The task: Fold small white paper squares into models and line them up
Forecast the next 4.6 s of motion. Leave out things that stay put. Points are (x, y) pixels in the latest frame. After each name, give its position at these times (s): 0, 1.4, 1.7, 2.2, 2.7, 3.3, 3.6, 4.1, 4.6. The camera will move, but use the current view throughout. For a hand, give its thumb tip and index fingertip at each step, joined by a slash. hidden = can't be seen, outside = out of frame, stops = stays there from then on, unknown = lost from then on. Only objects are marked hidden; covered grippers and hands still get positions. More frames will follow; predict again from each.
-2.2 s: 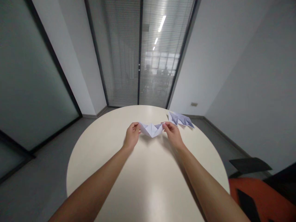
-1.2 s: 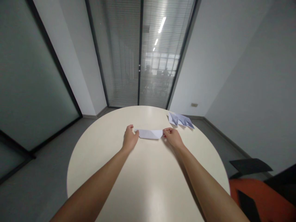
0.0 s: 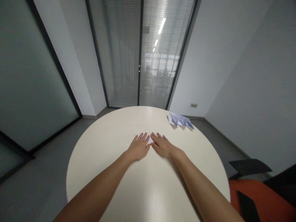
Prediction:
white paper origami boat: (151, 139) (153, 139) (153, 138) (159, 124) (165, 118) (166, 121) stops
right hand: (152, 143)/(151, 135) (157, 140)/(158, 136) (159, 141)/(162, 138) (167, 131)/(163, 127) (168, 122)/(166, 119) (160, 135)/(162, 127) (154, 145)/(156, 135) unknown

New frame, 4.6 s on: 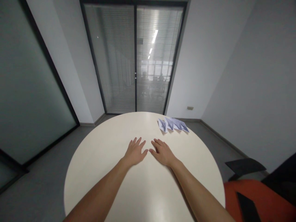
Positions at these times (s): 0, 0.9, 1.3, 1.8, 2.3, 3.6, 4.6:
white paper origami boat: (162, 126) (159, 127) (156, 147) (159, 151) (157, 150) (154, 154) (154, 171)
left hand: (147, 150)/(145, 141) (146, 147)/(144, 138) (147, 147)/(146, 134) (150, 148)/(153, 147) (150, 148)/(154, 145) (147, 142)/(147, 146) (145, 142)/(144, 148)
right hand: (151, 149)/(152, 141) (167, 133)/(166, 134) (168, 147)/(165, 144) (173, 153)/(169, 149) (170, 152)/(167, 152) (165, 147)/(166, 146) (186, 168)/(180, 172)

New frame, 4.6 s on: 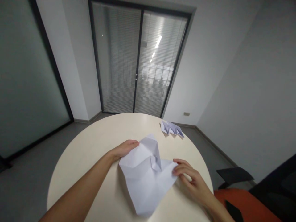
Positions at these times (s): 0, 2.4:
right hand: (179, 173)/(173, 177) outside

